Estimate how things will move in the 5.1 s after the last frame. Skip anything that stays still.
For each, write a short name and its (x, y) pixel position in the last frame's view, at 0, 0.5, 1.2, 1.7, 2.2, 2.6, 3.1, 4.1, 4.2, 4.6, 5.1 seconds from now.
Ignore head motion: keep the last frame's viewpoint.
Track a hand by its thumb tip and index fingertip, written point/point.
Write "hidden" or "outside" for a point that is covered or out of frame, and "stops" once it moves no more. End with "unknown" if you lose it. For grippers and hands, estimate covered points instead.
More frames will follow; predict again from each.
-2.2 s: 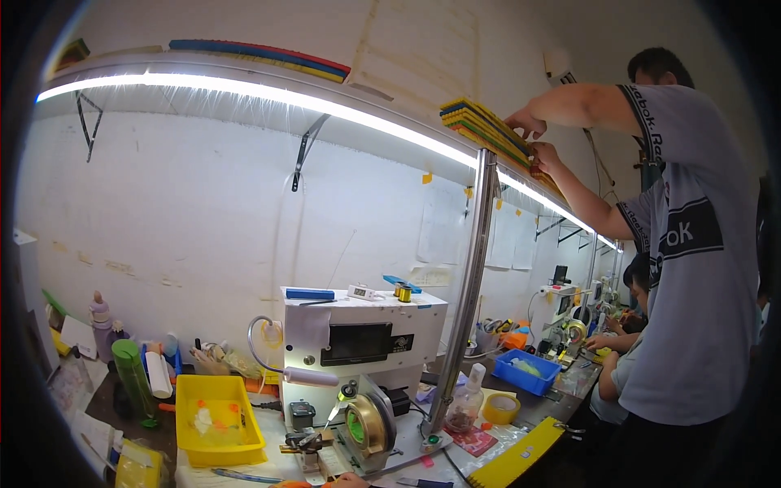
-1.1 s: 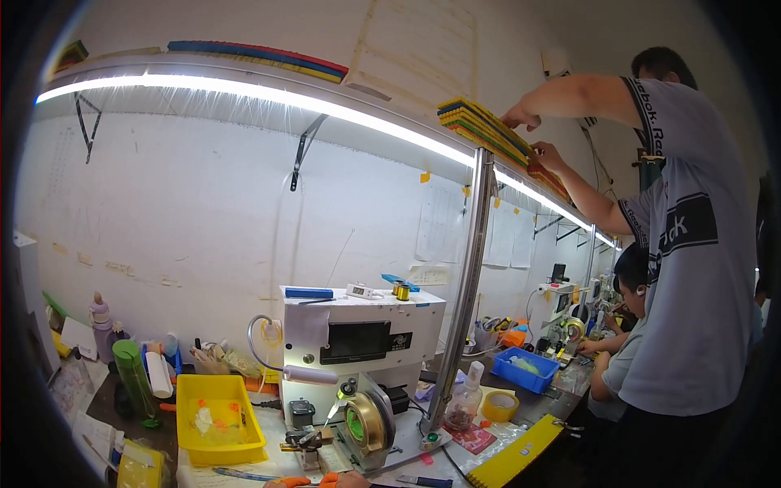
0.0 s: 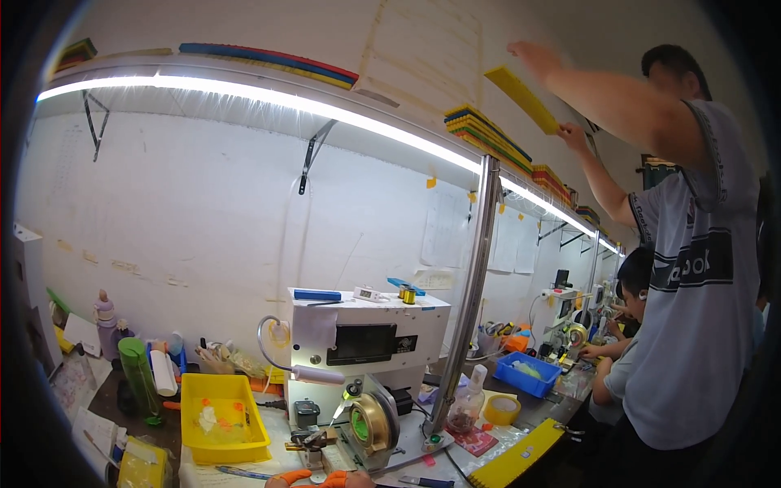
black metal thread snips: hidden hidden hidden (318, 487) (321, 480) hidden hidden hidden hidden outside outside
right hand: outside outside outside/(327, 486) outside/(330, 483) (330, 477)/(330, 472) (311, 379)/(312, 371) (295, 271)/(295, 262) (330, 369)/(330, 345) (325, 259)/(326, 227) (364, 484)/(366, 479) (369, 486)/(373, 479)

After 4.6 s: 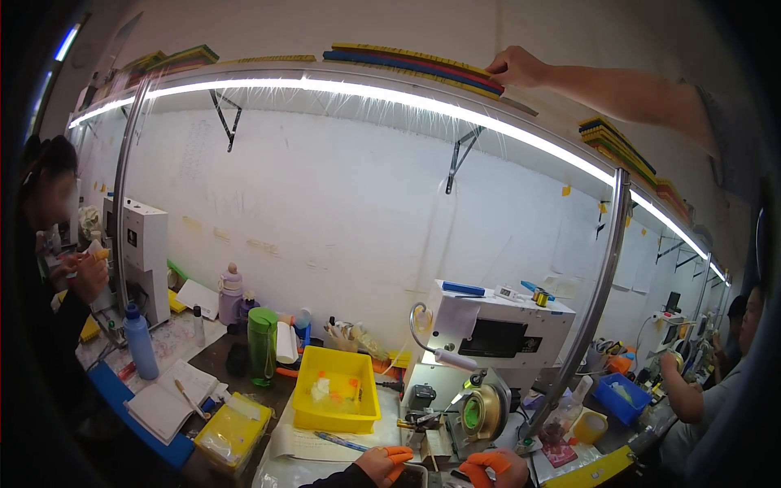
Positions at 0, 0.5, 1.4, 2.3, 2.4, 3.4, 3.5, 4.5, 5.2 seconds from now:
black metal thread snips: (464, 477) outside outside outside outside outside outside outside hidden
left hand: (401, 466)/(411, 457) (401, 467)/(411, 455) (434, 464)/(446, 444) (422, 468)/(427, 462) (429, 469)/(433, 462) (434, 400)/(436, 392) (435, 400)/(437, 392) (389, 372)/(395, 359) (440, 418)/(442, 411)
right hand: (468, 464)/(472, 459) (469, 468)/(475, 462) (466, 469)/(467, 462) (437, 473)/(439, 468) (450, 469)/(453, 468) (441, 415)/(439, 405) (442, 415)/(438, 405) (426, 446)/(438, 425) (448, 420)/(446, 419)

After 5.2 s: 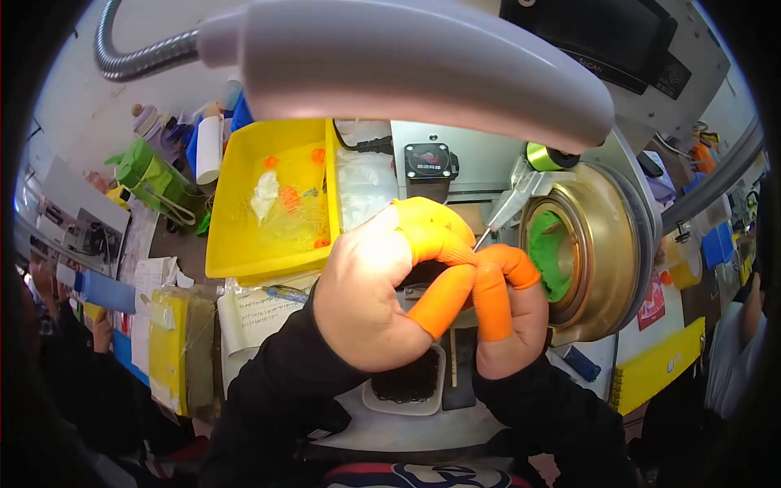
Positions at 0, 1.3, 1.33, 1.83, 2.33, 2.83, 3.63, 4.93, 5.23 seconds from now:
left hand: (458, 273)/(461, 255) (438, 269)/(454, 243) (440, 270)/(455, 245) (438, 265)/(452, 250) (431, 263)/(451, 255) (433, 258)/(449, 253) (433, 261)/(454, 253) (425, 270)/(438, 233) (366, 316)/(337, 257)
right hand: (481, 275)/(476, 267) (466, 272)/(470, 263) (466, 271)/(470, 263) (463, 269)/(466, 266) (468, 267)/(465, 260) (466, 265)/(463, 257) (469, 265)/(464, 255) (413, 288)/(450, 217) (503, 412)/(512, 384)

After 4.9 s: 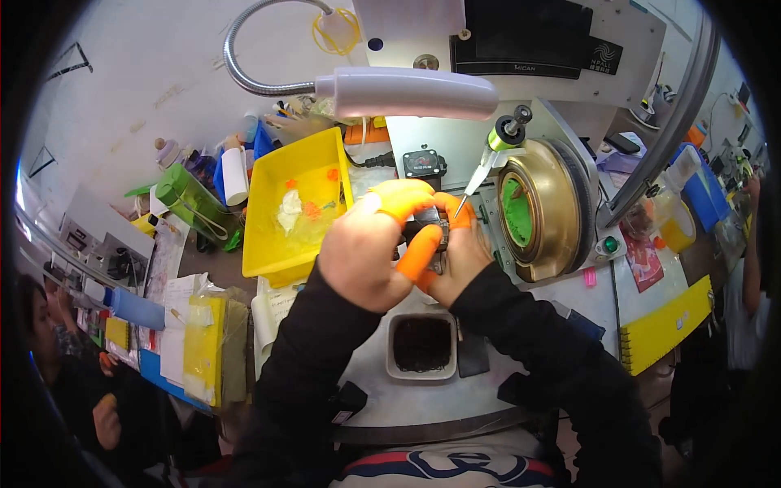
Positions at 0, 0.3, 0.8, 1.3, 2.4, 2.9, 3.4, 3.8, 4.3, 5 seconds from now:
black metal thread snips: hidden (507, 345) (531, 345) stops
left hand: (420, 234)/(424, 202) (380, 286)/(353, 239) (412, 284)/(404, 271) (406, 305)/(385, 296) (664, 354)/(678, 335) (663, 351)/(675, 334) (663, 351)/(675, 336) (663, 350)/(676, 337) (663, 350)/(677, 336) (664, 349)/(679, 330)
right hand: (417, 266)/(440, 205) (512, 370)/(514, 338) (560, 396)/(564, 387) (601, 377)/(609, 373) (669, 348)/(673, 343) (671, 348)/(674, 344) (673, 344)/(667, 344) (671, 346)/(664, 345) (673, 344)/(665, 345) (673, 344)/(676, 341)

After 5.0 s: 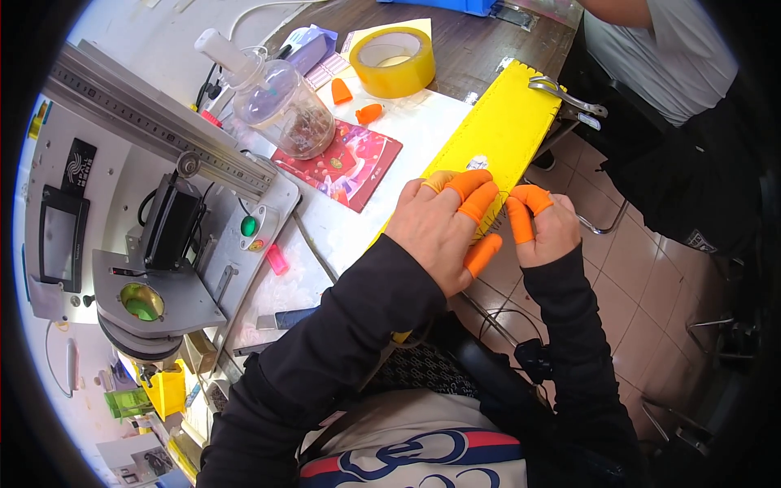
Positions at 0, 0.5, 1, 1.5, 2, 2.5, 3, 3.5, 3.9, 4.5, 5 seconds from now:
left hand: (485, 239)/(491, 193) (414, 352)/(439, 341) (264, 441)/(248, 449) (152, 418)/(120, 405) (137, 388)/(119, 380) (144, 399)/(128, 393) (164, 392)/(145, 386) (170, 394)/(152, 388) (170, 392)/(150, 382) (146, 319)/(146, 290) (156, 319)/(156, 295)
right hand: (516, 206)/(519, 196) (463, 330)/(462, 322) (286, 426)/(269, 427) (39, 270)/(36, 262) unknown

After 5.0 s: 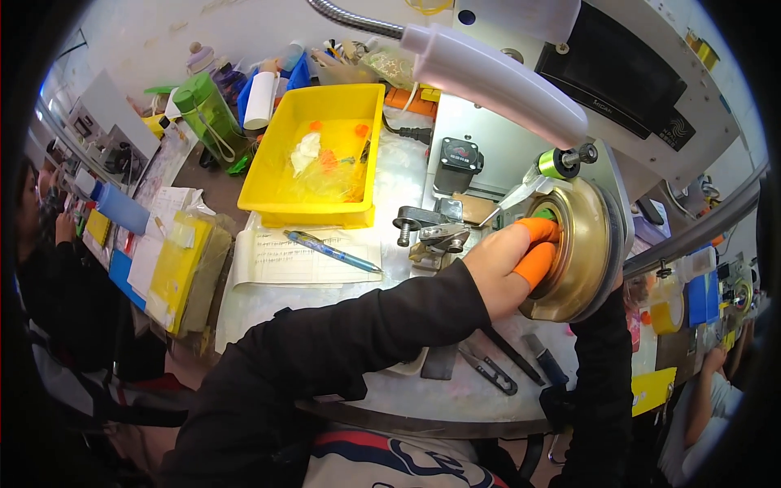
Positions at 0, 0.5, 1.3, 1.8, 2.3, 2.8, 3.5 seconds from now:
left hand: (545, 253)/(553, 233) (545, 252)/(558, 225) (476, 298)/(490, 274) (376, 212)/(383, 201) (374, 215)/(380, 202) (352, 201)/(370, 167) (452, 223)/(481, 209)
right hand: (590, 240)/(572, 213) (609, 239)/(578, 209) (617, 255)/(594, 229) (607, 272)/(600, 253) (596, 331)/(599, 312) (441, 278)/(492, 217) (473, 217)/(469, 207)

